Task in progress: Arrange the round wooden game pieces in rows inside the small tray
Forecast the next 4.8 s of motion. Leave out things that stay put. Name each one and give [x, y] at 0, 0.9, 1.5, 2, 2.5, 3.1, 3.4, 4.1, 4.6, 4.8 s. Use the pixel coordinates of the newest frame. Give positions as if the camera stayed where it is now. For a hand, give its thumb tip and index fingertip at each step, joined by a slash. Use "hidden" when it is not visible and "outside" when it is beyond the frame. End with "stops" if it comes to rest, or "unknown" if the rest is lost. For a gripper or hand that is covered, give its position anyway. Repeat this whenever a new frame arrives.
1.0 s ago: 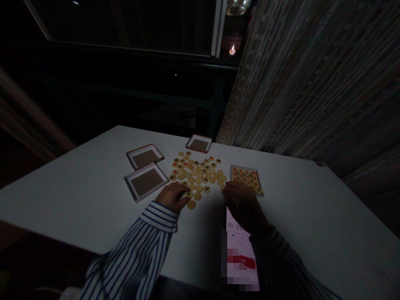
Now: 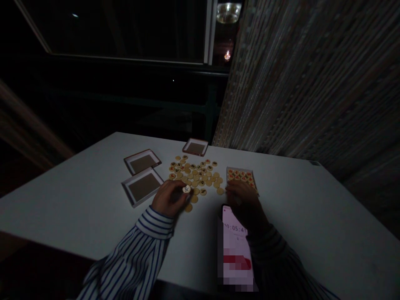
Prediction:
round wooden piece with dark marking: [186, 189] [215, 181] [231, 174] [231, 179] [231, 179] [230, 177] [230, 178] [233, 183] stops
left hand: [187, 192]/[185, 186] [213, 185]/[212, 177] [233, 177]/[231, 170] [232, 183]/[230, 176] [231, 183]/[230, 176] [229, 178]/[228, 175] [229, 178]/[227, 176] [225, 176]/[223, 172] stops
right hand: [230, 193]/[226, 190] [244, 188]/[238, 185] [250, 184]/[244, 182] [244, 180]/[240, 179] [234, 177]/[232, 178] [231, 181]/[230, 174] [230, 182]/[229, 175] [233, 187]/[234, 181] stops

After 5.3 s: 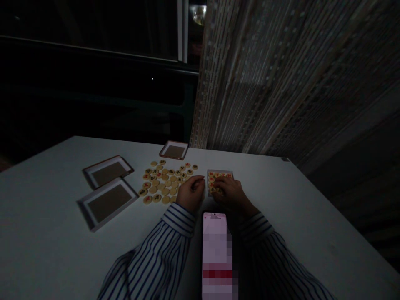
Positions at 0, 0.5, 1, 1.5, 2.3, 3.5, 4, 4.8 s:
round wooden piece with red marking: hidden hidden hidden hidden hidden [164, 192] [160, 196] [161, 201]
left hand: [205, 182]/[205, 179] [204, 182]/[204, 178] [204, 182]/[204, 178] [202, 179]/[201, 176] [170, 190]/[170, 190] [162, 195]/[163, 190] [158, 195]/[160, 190] [138, 185]/[141, 185]
right hand: [214, 194]/[212, 187] [214, 194]/[212, 187] [214, 194]/[212, 188] [215, 192]/[213, 185] [215, 191]/[213, 189] [208, 197]/[207, 197] [182, 202]/[180, 196] [161, 203]/[162, 200]

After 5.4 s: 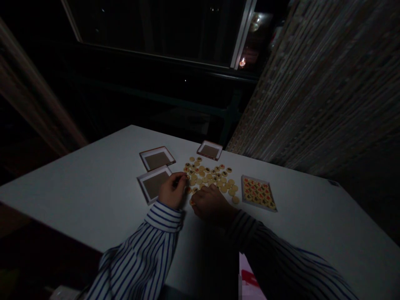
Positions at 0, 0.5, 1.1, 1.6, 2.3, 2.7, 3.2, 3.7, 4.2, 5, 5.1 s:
round wooden piece with red marking: hidden hidden hidden [209, 196] [208, 195] [209, 198] [209, 206] stops
left hand: [185, 177]/[186, 176] [190, 179]/[190, 178] [193, 182]/[193, 181] [195, 185]/[198, 182] [209, 200]/[209, 192] [206, 203]/[208, 194] [197, 205]/[199, 198] [194, 203]/[197, 200] [201, 190]/[202, 188] [215, 184]/[215, 185] [215, 184]/[216, 185]
right hand: [194, 203]/[195, 203] [208, 206]/[210, 205] [208, 208]/[208, 207] [211, 199]/[208, 195] [212, 197]/[211, 192] [212, 200]/[211, 197] [210, 206]/[209, 206] [209, 208]/[209, 208] [231, 185]/[226, 185] [237, 197]/[237, 196] [236, 198]/[237, 197]

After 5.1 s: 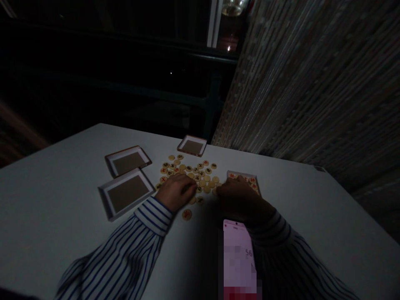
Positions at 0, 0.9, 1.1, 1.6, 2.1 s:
left hand: [195, 186]/[196, 186] [198, 188]/[200, 187] [197, 187]/[200, 187] [196, 185]/[198, 185] [188, 181]/[189, 180]
right hand: [220, 198]/[222, 197] [223, 190]/[214, 182] [223, 188]/[214, 184] [223, 189]/[218, 185] [218, 199]/[216, 197]

